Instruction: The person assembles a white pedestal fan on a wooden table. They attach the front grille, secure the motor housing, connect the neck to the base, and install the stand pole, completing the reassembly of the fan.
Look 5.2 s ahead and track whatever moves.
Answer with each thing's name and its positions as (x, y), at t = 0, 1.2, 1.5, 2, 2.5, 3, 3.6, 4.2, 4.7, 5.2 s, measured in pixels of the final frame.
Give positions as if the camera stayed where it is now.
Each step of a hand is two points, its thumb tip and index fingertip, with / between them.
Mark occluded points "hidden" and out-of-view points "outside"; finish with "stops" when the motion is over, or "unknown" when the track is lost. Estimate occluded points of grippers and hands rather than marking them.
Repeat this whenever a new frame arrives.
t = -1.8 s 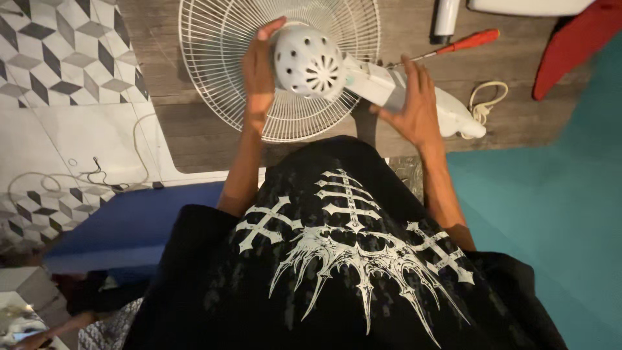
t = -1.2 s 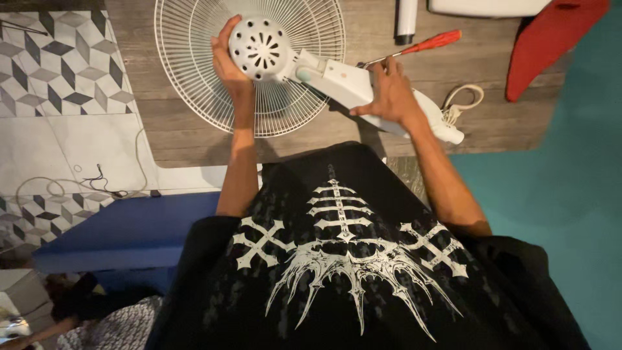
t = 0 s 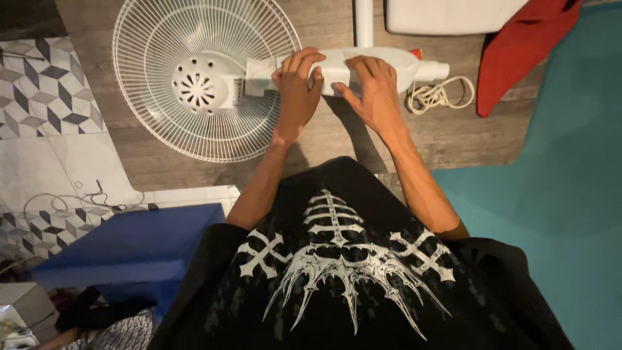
white stand pole with chrome tip: (364, 15) outside outside outside (392, 85) (383, 97) (387, 98) (377, 103) (377, 115) (377, 117)
mint green locking collar: hidden outside outside outside outside (317, 22) (345, 37) (356, 74) (345, 94) (348, 90)
left hand: (318, 69)/(321, 57) outside outside outside outside (311, 24)/(310, 2) (346, 43)/(338, 7) (349, 90)/(346, 33) (338, 112)/(333, 57) (344, 112)/(337, 54)
right hand: (338, 85)/(350, 60) (359, 15)/(374, 9) (368, 7)/outside (441, 36)/outside (405, 127)/(420, 102) (398, 130)/(411, 105) (385, 142)/(405, 108) (379, 130)/(380, 102) (375, 138)/(383, 108) (377, 138)/(383, 109)

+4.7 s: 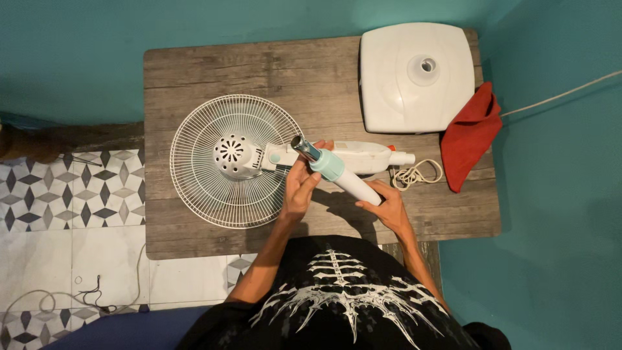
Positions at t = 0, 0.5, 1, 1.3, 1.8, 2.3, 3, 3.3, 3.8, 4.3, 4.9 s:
white stand pole with chrome tip: (354, 185) (354, 186) (361, 188) (365, 188) (350, 199) (349, 195) (350, 198) (350, 187) (350, 187) (348, 191) (353, 187)
mint green locking collar: (328, 165) (329, 162) (338, 163) (346, 164) (322, 170) (322, 165) (323, 165) (321, 158) (328, 152) (328, 155) (337, 149)
left hand: (323, 175)/(320, 144) (327, 175)/(322, 142) (335, 175)/(329, 146) (345, 178)/(337, 146) (337, 176)/(334, 158) (337, 166)/(333, 149) (332, 166)/(324, 140) (329, 150)/(319, 140) (333, 149)/(324, 139) (339, 156)/(332, 141) (341, 152)/(332, 137)
right hand: (356, 205)/(360, 184) (358, 206)/(360, 184) (361, 205)/(366, 189) (363, 208)/(368, 194) (355, 216)/(349, 212) (344, 214)/(351, 204) (347, 222)/(348, 212) (351, 202)/(360, 192) (342, 203)/(350, 191) (340, 213)/(345, 207) (343, 208)/(351, 204)

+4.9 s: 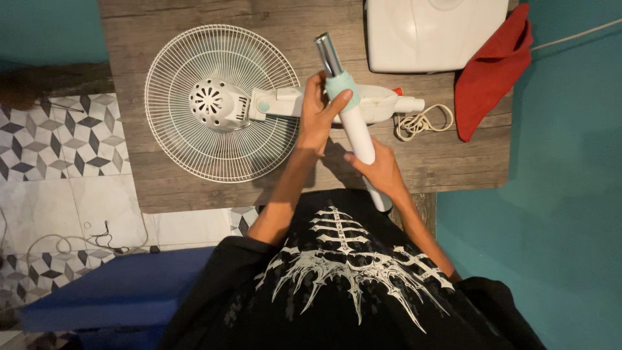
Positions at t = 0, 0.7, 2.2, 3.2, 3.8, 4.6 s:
white stand pole with chrome tip: (359, 136) (352, 146) (399, 148) (401, 144) (407, 144) (407, 134)
mint green locking collar: (342, 91) (319, 117) (372, 116) (370, 116) (376, 112) (379, 102)
left hand: (347, 96)/(336, 76) (328, 105)/(318, 99) (381, 107)/(372, 98) (375, 105)/(368, 99) (387, 105)/(379, 92) (385, 101)/(377, 90)
right hand: (348, 160)/(356, 155) (352, 162)/(362, 149) (400, 168)/(398, 160) (404, 164)/(406, 156) (406, 166)/(408, 163) (404, 153)/(409, 137)

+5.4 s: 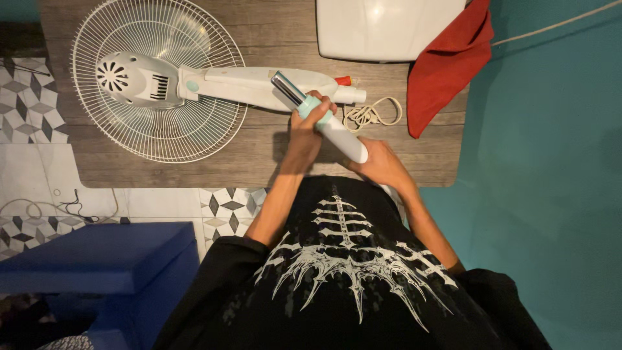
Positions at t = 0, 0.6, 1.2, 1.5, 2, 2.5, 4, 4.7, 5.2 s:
right hand: (348, 166)/(351, 156) (353, 159)/(360, 144) (354, 156)/(364, 140) (350, 169)/(350, 159) (349, 163)/(351, 150) (355, 175)/(357, 171) (344, 163)/(345, 151) (345, 164)/(341, 154) (336, 159)/(342, 145)

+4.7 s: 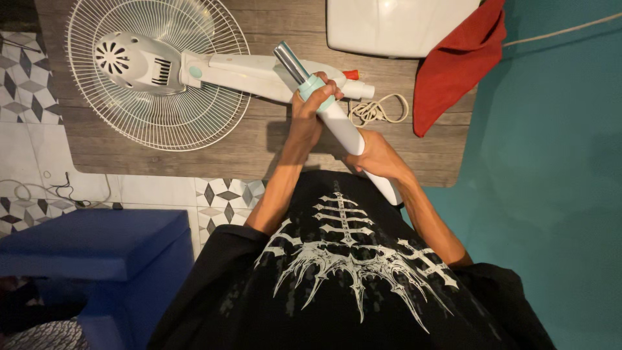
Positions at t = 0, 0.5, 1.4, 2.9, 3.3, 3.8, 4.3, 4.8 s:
white stand pole with chrome tip: (348, 134) (348, 135) (434, 144) (435, 104) (432, 107) (424, 107) (422, 103) (413, 106)
mint green locking collar: (316, 93) (317, 96) (403, 115) (395, 99) (389, 101) (383, 100) (380, 99) (372, 102)
left hand: (328, 90)/(327, 81) (327, 93)/(327, 80) (316, 108)/(321, 114) (349, 97)/(352, 94) (349, 97)/(353, 95) (348, 99)/(352, 100) (347, 95)/(346, 97) (347, 97)/(345, 104)
right hand: (348, 161)/(345, 151) (340, 155)/(346, 141) (426, 152)/(435, 135) (427, 114)/(432, 96) (421, 116)/(426, 98) (416, 119)/(414, 98) (413, 115)/(411, 93) (408, 118)/(399, 97)

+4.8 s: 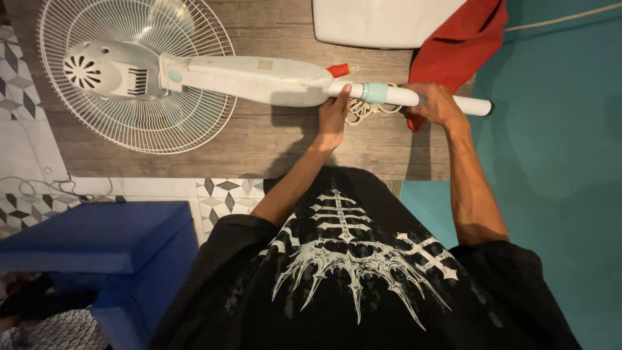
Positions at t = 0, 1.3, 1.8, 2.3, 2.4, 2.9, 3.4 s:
white fan head with grille and neck: (136, 75) (147, 60) (153, 58) (106, 41) (78, 33) outside outside
white stand pole with chrome tip: (418, 98) (412, 96) (420, 101) (406, 98) (400, 98) (399, 84) outside
mint green locking collar: (374, 93) (375, 87) (380, 91) (371, 89) (366, 87) (368, 64) hidden
left hand: (348, 88)/(346, 95) (231, 84)/(249, 71) (238, 71)/(241, 60) (220, 62)/(213, 49) (211, 54)/(200, 38) outside outside
right hand: (412, 110)/(403, 87) (288, 109)/(279, 53) (289, 103)/(280, 57) (277, 102)/(271, 50) (271, 93)/(264, 40) (260, 46)/outside outside

